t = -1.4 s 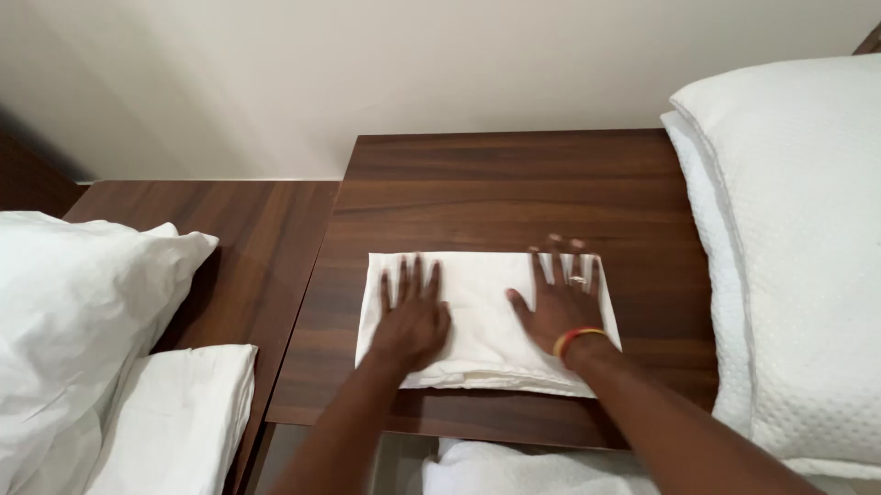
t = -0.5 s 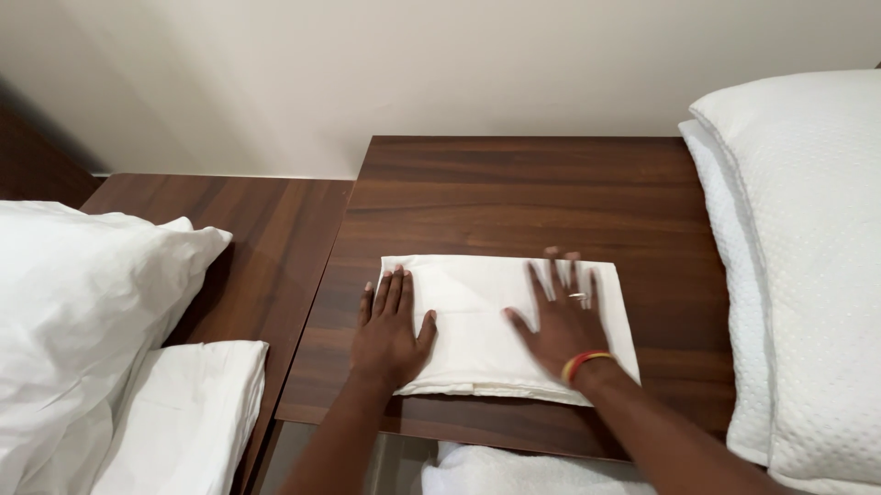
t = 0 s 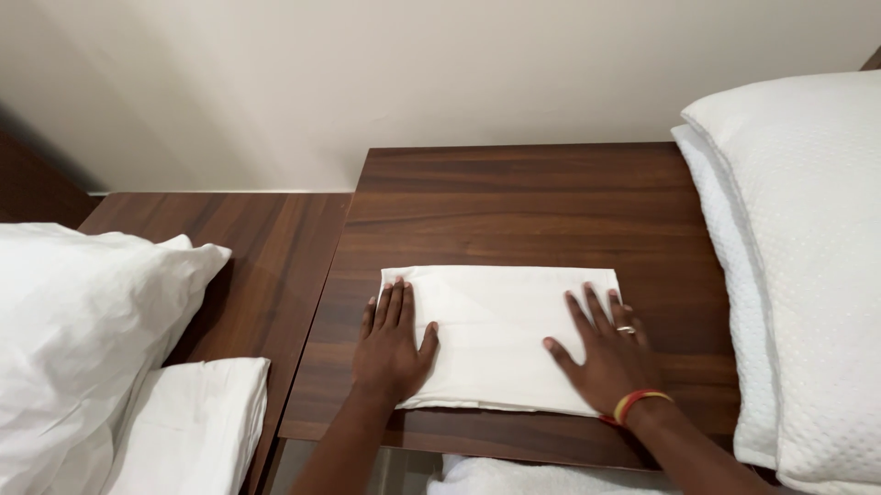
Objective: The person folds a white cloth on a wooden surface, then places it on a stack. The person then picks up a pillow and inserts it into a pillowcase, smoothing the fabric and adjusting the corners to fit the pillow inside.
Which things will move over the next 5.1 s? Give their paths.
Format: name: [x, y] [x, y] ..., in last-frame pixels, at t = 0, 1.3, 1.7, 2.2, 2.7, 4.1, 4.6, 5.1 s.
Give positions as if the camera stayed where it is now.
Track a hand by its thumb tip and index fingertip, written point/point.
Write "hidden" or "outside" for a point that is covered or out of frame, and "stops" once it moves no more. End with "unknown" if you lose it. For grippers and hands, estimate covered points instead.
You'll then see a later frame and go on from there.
left hand: [433, 325]/[402, 285] [433, 326]/[404, 285] [434, 326]/[405, 286] [500, 323]/[481, 286] [503, 318]/[487, 280] [470, 313]/[437, 272] [425, 317]/[391, 284] [448, 312]/[424, 276]
right hand: [547, 341]/[573, 292] [448, 334]/[467, 284] [544, 313]/[574, 271] [521, 337]/[531, 289] [536, 331]/[537, 292] stops

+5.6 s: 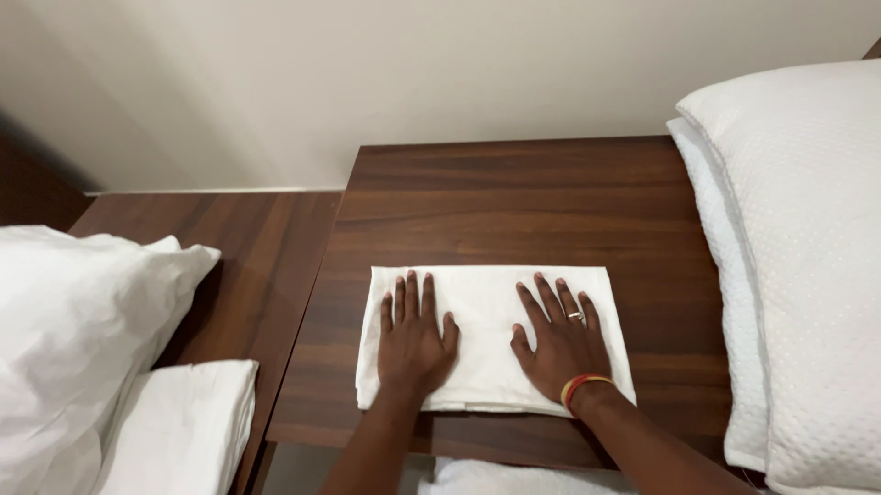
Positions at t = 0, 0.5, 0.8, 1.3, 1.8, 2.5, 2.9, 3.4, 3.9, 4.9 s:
left hand: [447, 317]/[424, 277] [447, 319]/[431, 278] [447, 318]/[432, 276] [447, 321]/[432, 280] [448, 313]/[434, 273] [482, 323]/[466, 281] [412, 306]/[381, 266] [424, 315]/[407, 277] [411, 319]/[382, 282] [502, 349]/[478, 300]
right hand: [515, 327]/[519, 281] [468, 317]/[473, 278] [549, 294]/[575, 252] [538, 344]/[555, 292] [521, 336]/[530, 289] [519, 336]/[527, 291] [519, 335]/[527, 290] [517, 339]/[525, 292] [519, 340]/[526, 292] [604, 262]/[606, 239]

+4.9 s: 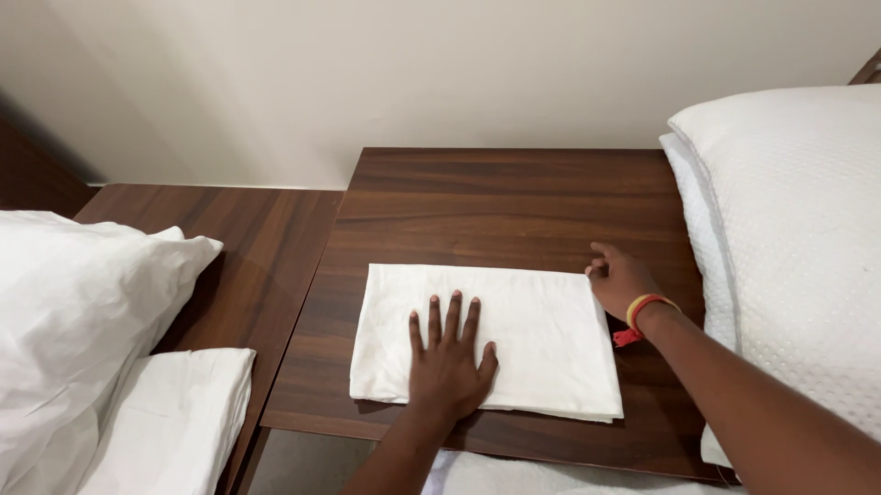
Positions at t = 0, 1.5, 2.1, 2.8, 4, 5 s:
folded white cloth: [485, 338] [548, 342] [546, 340] stops
left hand: [491, 346]/[471, 298] [536, 354]/[509, 346] [510, 330]/[473, 324] [521, 312]/[495, 259] [539, 342]/[510, 290] [532, 337]/[507, 292]
right hand: [593, 267]/[596, 245] [522, 242]/[522, 245] [556, 288]/[543, 275] [545, 370]/[559, 318] [529, 305]/[517, 271] [556, 325]/[559, 290]

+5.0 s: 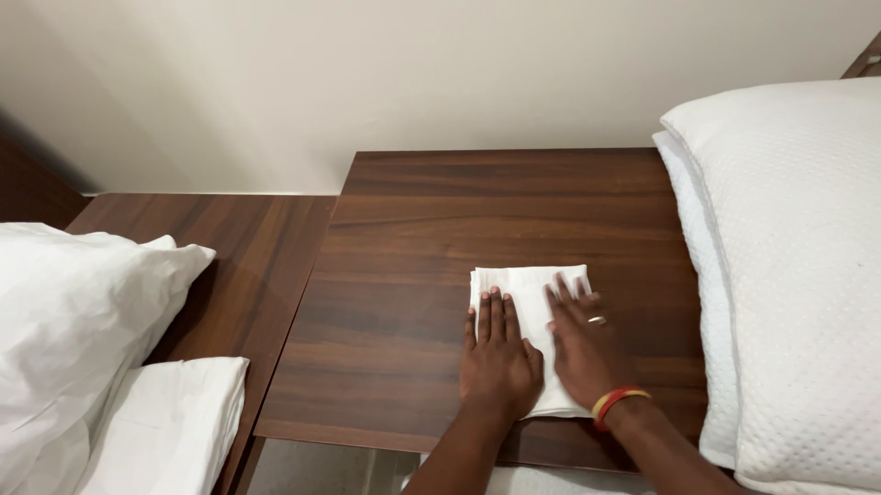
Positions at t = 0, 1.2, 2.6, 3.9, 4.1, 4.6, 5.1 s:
folded white cloth: [535, 340] [535, 340] [535, 340] [513, 355] [467, 356] [263, 439] [140, 490]
left hand: [528, 340]/[502, 295] [535, 332]/[513, 289] [511, 302]/[478, 267] [509, 340]/[506, 321] [455, 342]/[460, 315] [199, 438]/[214, 420] outside/[38, 467]
right hand: [552, 328]/[554, 292] [543, 341]/[539, 304] [532, 343]/[542, 299] [510, 291]/[492, 301] [487, 295]/[475, 299] [314, 366]/[322, 361] [180, 432]/[224, 370]

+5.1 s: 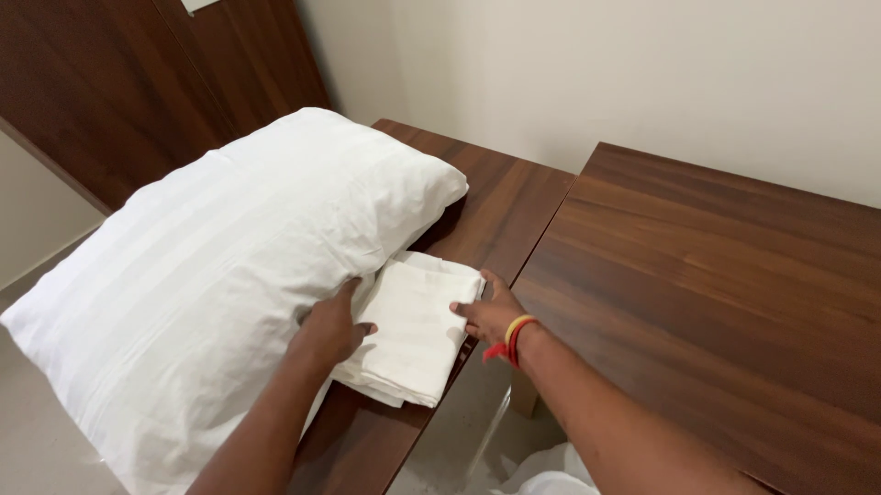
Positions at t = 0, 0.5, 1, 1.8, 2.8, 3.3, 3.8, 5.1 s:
white pillow in loose striped pillowcase: [227, 292] [227, 292] [227, 292] [227, 292] [227, 292] [227, 292] [239, 269] [234, 269]
left hand: [378, 328]/[354, 282] [367, 323]/[354, 294] [417, 340]/[391, 301] [428, 342]/[398, 295] [430, 342]/[399, 301] [329, 267]/[308, 215] [287, 251]/[289, 247] [132, 309]/[202, 294]
right hand: [452, 301]/[479, 273] [456, 317]/[461, 293] [424, 340]/[404, 308] [444, 317]/[444, 282] [490, 336]/[473, 316] [481, 344]/[468, 333] [368, 255]/[353, 230] [346, 186]/[328, 186]

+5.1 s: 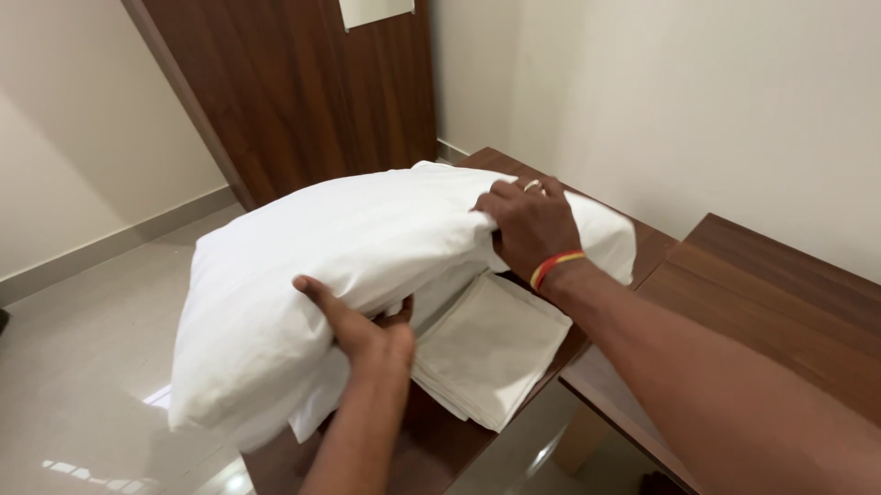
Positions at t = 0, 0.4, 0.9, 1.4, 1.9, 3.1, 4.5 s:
white pillow in loose striped pillowcase: [379, 268] [391, 257] [555, 140] outside [859, 439] [836, 442] [836, 442]
left hand: [298, 281]/[337, 282] [350, 239]/[358, 242] [512, 55]/[465, 67] [820, 108]/[778, 108] [721, 419]/[693, 417] [818, 410]/[789, 353] outside/[846, 447]
right hand: [500, 219]/[484, 216] [495, 269]/[517, 182] [766, 130]/[787, 103] outside outside outside outside

